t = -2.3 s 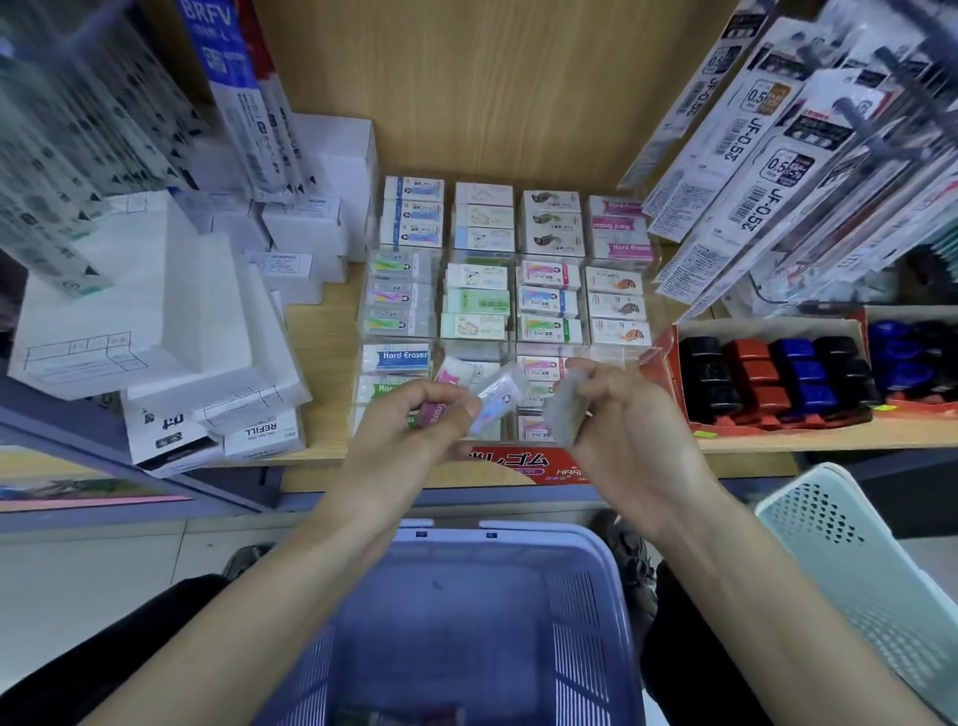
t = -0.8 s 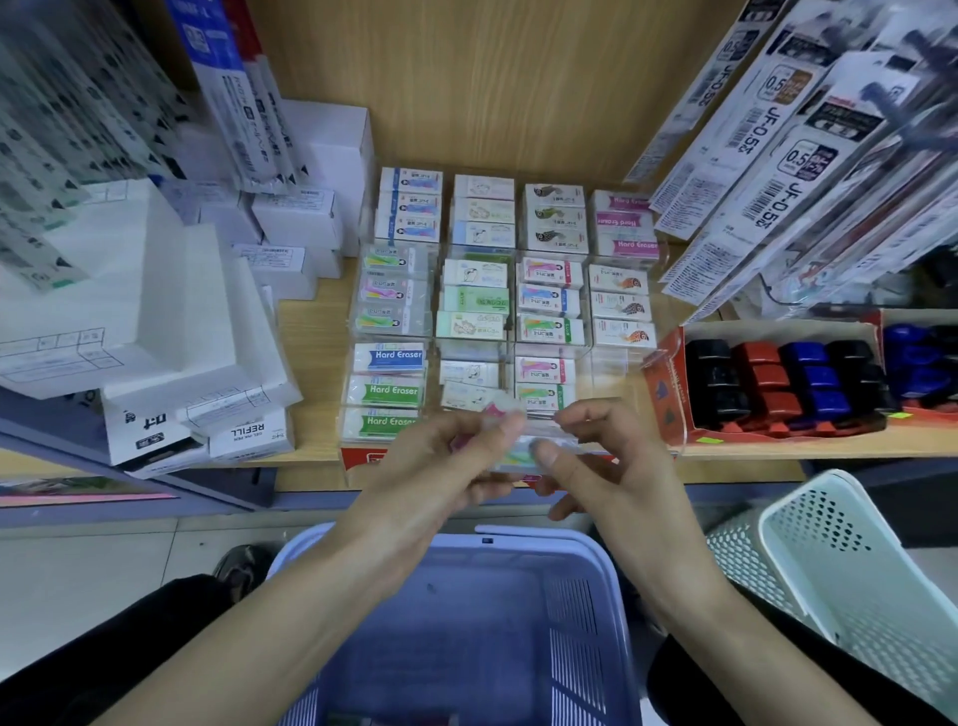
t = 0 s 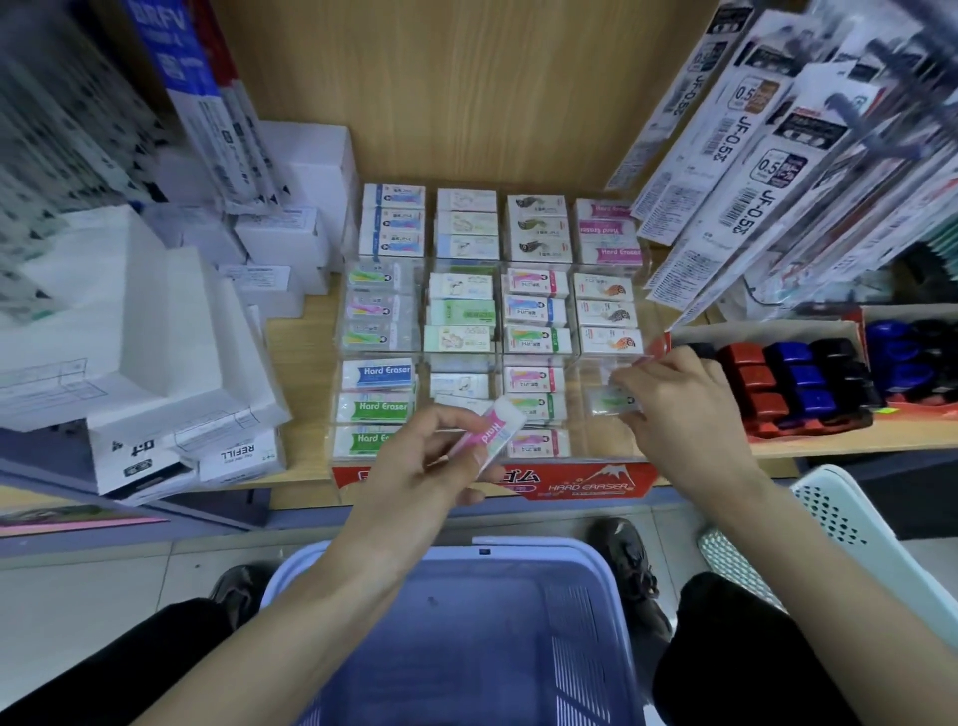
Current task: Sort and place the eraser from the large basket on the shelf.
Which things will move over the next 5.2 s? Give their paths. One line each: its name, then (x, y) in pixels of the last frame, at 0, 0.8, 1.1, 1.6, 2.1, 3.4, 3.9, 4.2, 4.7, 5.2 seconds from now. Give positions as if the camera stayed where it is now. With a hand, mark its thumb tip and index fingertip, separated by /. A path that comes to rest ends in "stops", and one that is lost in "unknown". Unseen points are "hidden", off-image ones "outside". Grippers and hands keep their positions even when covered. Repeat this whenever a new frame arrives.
pink Hard Eraser: (488, 434) (486, 437) (483, 435) (482, 435) (527, 445) (373, 365) stops
translucent eraser with green label: (609, 401) (606, 418) (599, 421) (599, 414) hidden (600, 417) stops
left hand: (486, 445)/(492, 434) (484, 448)/(490, 440) (481, 447)/(487, 439) (479, 446)/(485, 437) (502, 442)/(510, 430) (334, 473)/(316, 433) outside/(341, 711) outside outside outside
right hand: (644, 435)/(630, 397) (590, 435)/(602, 397) (595, 443)/(622, 424) (600, 430)/(622, 424) (547, 456)/(545, 404) (427, 408)/(449, 388) outside outside outside (450, 712)/outside

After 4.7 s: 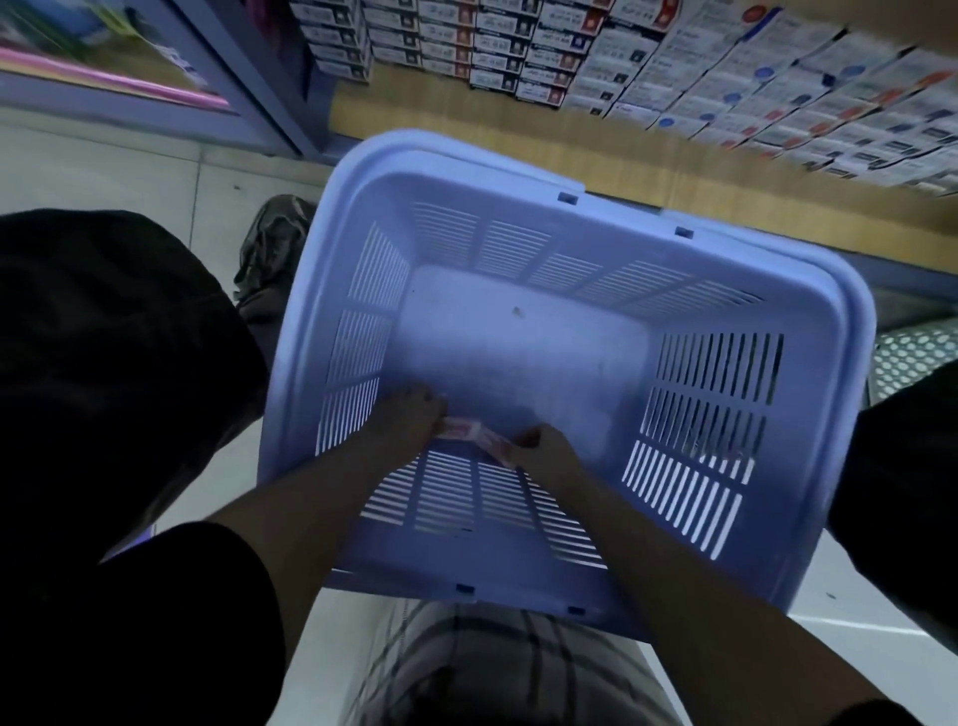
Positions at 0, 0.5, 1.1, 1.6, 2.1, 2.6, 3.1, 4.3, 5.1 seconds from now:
pink Hard Eraser: (455, 428) (468, 429) (564, 348) hidden hidden outside hidden hidden hidden
pink Hard Eraser: (497, 446) (519, 429) (603, 355) hidden outside outside outside hidden outside
translucent eraser with pink label: hidden (508, 414) (620, 343) hidden hidden outside hidden hidden outside
left hand: (437, 417)/(434, 411) (456, 450)/(443, 442) (555, 369)/(552, 374) outside/(841, 141) unknown
right hand: (487, 444)/(509, 462) (525, 419)/(515, 430) (641, 342)/(618, 338) unknown

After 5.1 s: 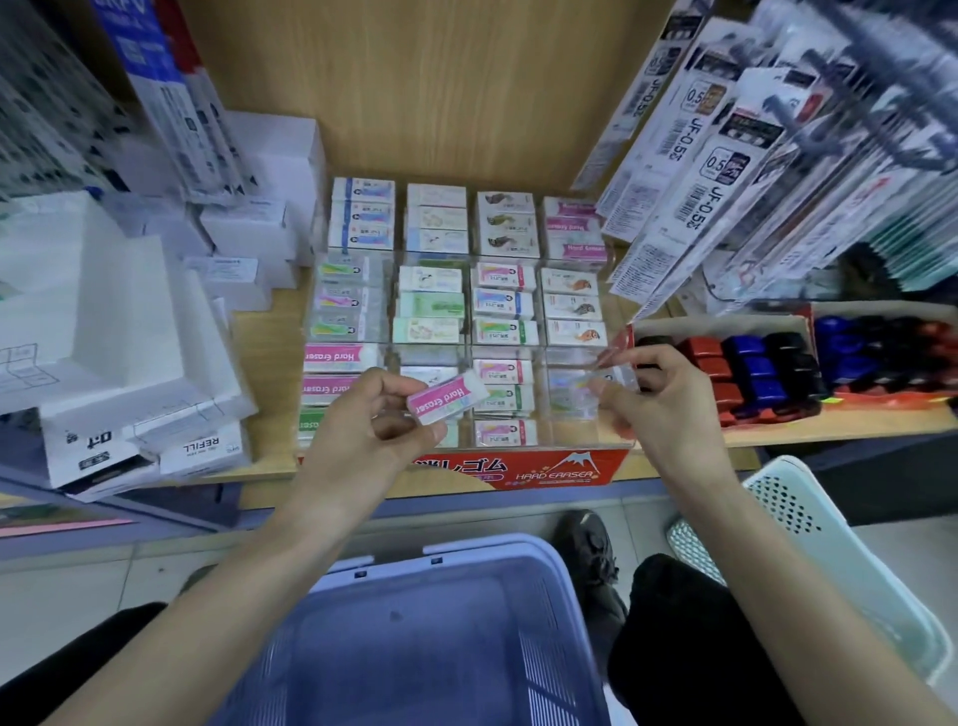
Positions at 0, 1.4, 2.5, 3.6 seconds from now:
pink Hard Eraser: (446, 397) (354, 382) stops
translucent eraser with pink label: (606, 383) hidden hidden (579, 424)
left hand: (447, 426)/(434, 400) (344, 412)/(337, 375) (390, 420)/(318, 355) (407, 443)/(355, 334)
right hand: (590, 376)/(611, 359) (499, 385)/(476, 362) (550, 370)/(590, 325) (538, 448)/(617, 342)

